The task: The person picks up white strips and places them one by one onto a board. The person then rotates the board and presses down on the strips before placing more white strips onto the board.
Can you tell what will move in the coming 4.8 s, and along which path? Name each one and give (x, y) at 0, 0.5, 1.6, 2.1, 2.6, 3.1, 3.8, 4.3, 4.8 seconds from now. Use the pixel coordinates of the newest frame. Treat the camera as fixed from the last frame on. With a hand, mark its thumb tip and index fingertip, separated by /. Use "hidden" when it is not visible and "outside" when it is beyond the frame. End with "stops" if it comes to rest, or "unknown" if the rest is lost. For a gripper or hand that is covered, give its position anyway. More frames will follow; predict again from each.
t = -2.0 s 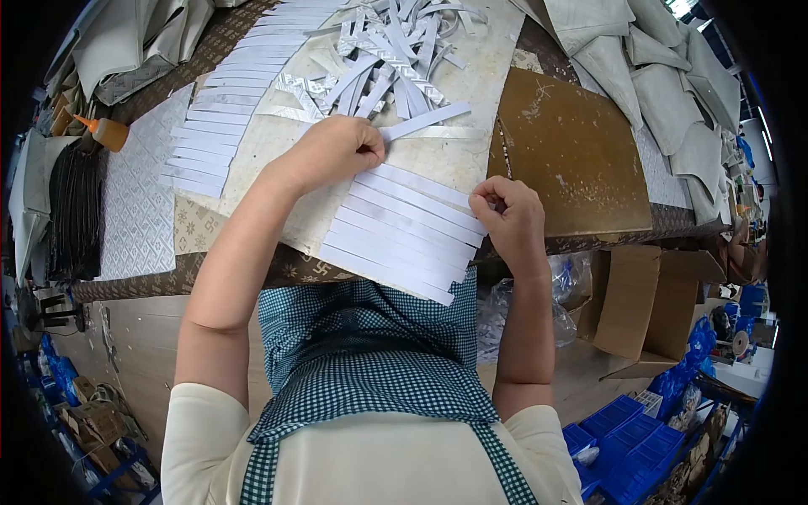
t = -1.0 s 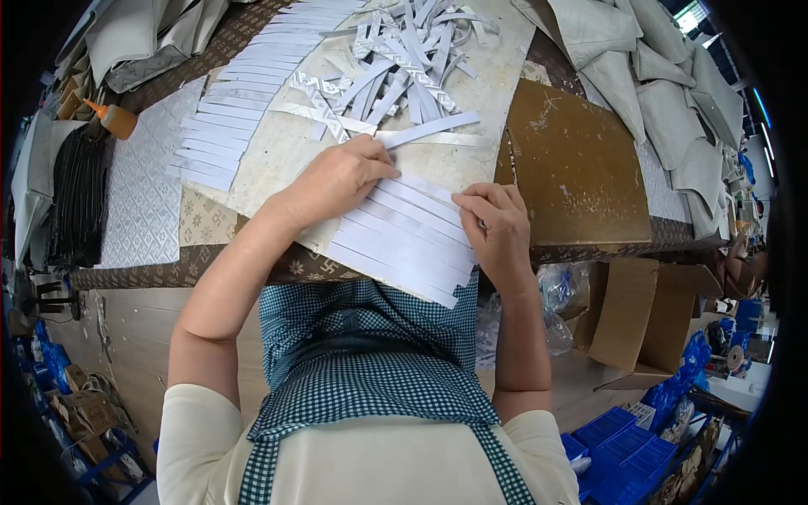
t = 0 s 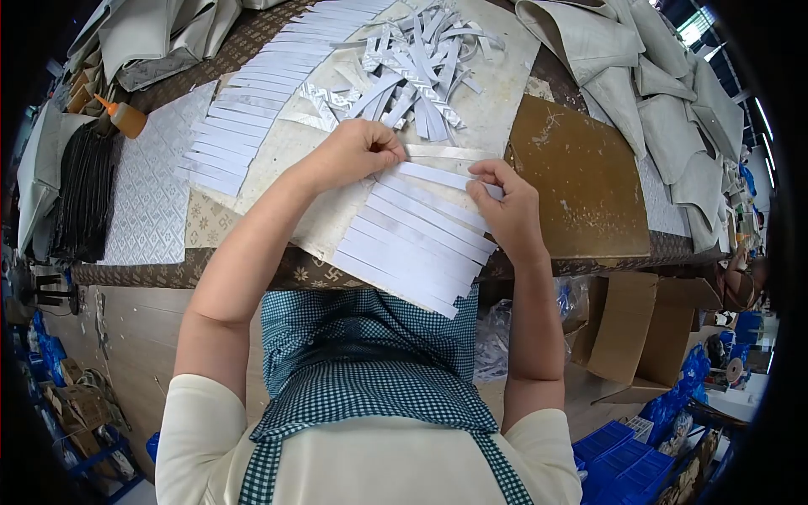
white strip: (444, 178) (440, 181) (443, 194) (424, 224) stops
white strip: (444, 151) (444, 151) (444, 151) (445, 152) (449, 149) (450, 170) (452, 180) (452, 187) (443, 191)
left hand: (397, 160)/(399, 157) (396, 165)/(395, 161) (394, 166)/(393, 164) (397, 152)/(399, 144) (396, 136)/(390, 130) (401, 152)/(404, 146) (405, 155)/(410, 152) (406, 158)/(412, 157) (414, 212)/(430, 179)
right hand: (473, 184)/(475, 174) (465, 188)/(469, 183) (489, 208)/(491, 209) (484, 174)/(486, 169) (492, 167)/(490, 165) (503, 188)/(500, 175) (502, 197)/(505, 195) (498, 203)/(502, 202) (454, 222)/(457, 194)

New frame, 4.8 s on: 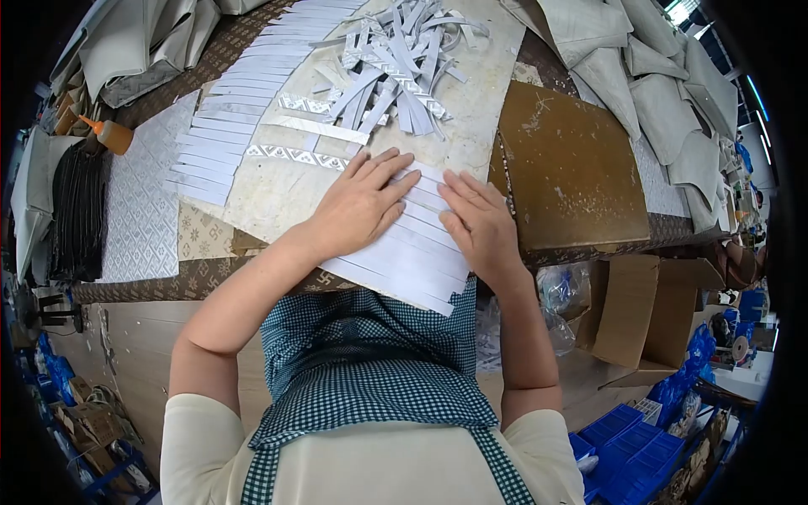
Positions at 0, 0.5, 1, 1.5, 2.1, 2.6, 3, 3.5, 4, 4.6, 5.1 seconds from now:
large off-white board: (381, 149) (368, 151) stops
white strip: (431, 186) (425, 211) stops
white strip: hidden hidden hidden (465, 174) (451, 190) (428, 192) (425, 195) stops
white strip: (414, 90) (414, 90) (414, 90) (414, 90) (414, 90) (414, 90) (414, 90) (414, 90) (414, 90) (404, 130) (440, 171)
left hand: (402, 210)/(417, 174) (387, 245)/(397, 201) (377, 218)/(389, 189) (412, 137)/(417, 114) (406, 150)/(419, 138) (374, 163)/(371, 166) (367, 163)/(365, 165) (367, 164)/(365, 164) (377, 197)/(394, 189) (374, 115)/(378, 103) (383, 136)/(390, 130)
right hand: (444, 217)/(445, 188) (425, 246)/(435, 210) (424, 161)/(435, 159) (501, 209)/(502, 209) (502, 231)/(504, 229) (489, 215)/(489, 215) (484, 214)/(483, 212) (478, 225)/(478, 218) (455, 173)/(463, 173) (464, 175)/(468, 175) (492, 207)/(496, 202)

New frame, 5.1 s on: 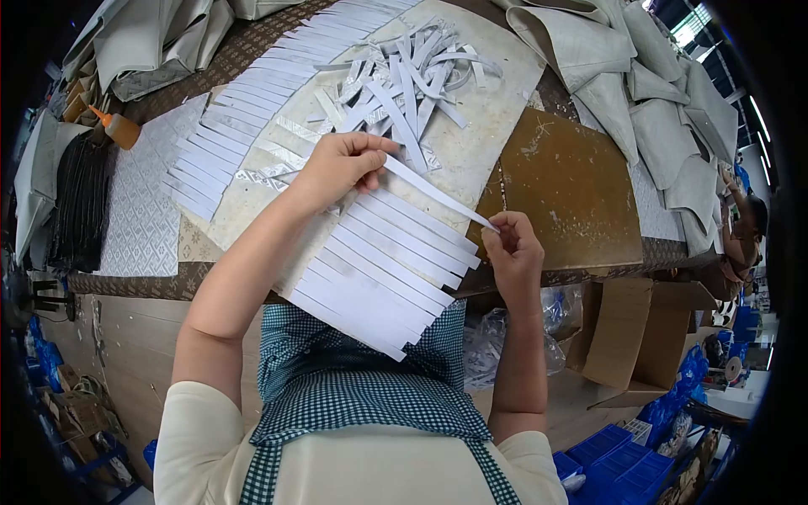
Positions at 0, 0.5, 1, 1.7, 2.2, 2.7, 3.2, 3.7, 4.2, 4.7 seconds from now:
white strip: (438, 193) (433, 200) (433, 206) stops
white strip: (409, 98) (409, 98) (409, 98) (409, 98) (409, 98) (452, 107) (437, 183) (434, 192) (434, 195) (439, 204)
left hand: (386, 155)/(392, 150) (377, 170)/(376, 172) (376, 171)/(378, 172) (389, 217)/(409, 198) (381, 232)/(404, 203) (399, 168)/(415, 147) (402, 137)/(420, 126) (387, 160)/(383, 159) (386, 162)/(384, 162) (401, 190)/(415, 188)
right hand: (487, 229)/(491, 225) (490, 228)/(489, 224) (490, 229)/(489, 228) (452, 235)/(454, 209) (451, 220)/(455, 208) (451, 165)/(459, 166) (483, 213)/(480, 209) (481, 211)/(483, 212) (478, 214)/(481, 216) (469, 207)/(475, 205)

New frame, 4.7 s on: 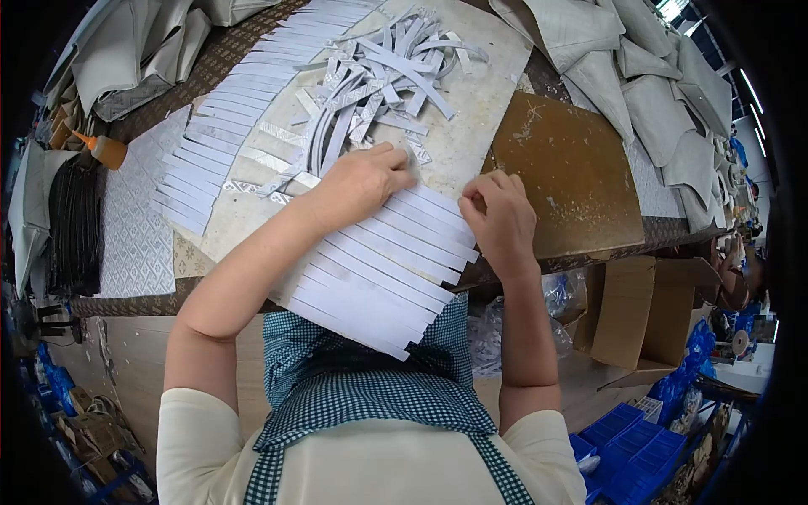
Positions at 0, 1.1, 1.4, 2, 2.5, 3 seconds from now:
white strip: hidden (416, 124) (408, 128) (405, 130) (433, 153) (442, 169)
left hand: (391, 188)/(406, 184) (376, 127)/(392, 106) (376, 123)/(390, 101) (372, 123)/(386, 104) (382, 130)/(400, 108) (386, 145)/(410, 121)
right hand: (463, 200)/(469, 197) (441, 141)/(448, 141) (416, 158)/(436, 146) (419, 158)/(430, 152) (476, 180)/(474, 176) (502, 198)/(495, 196)

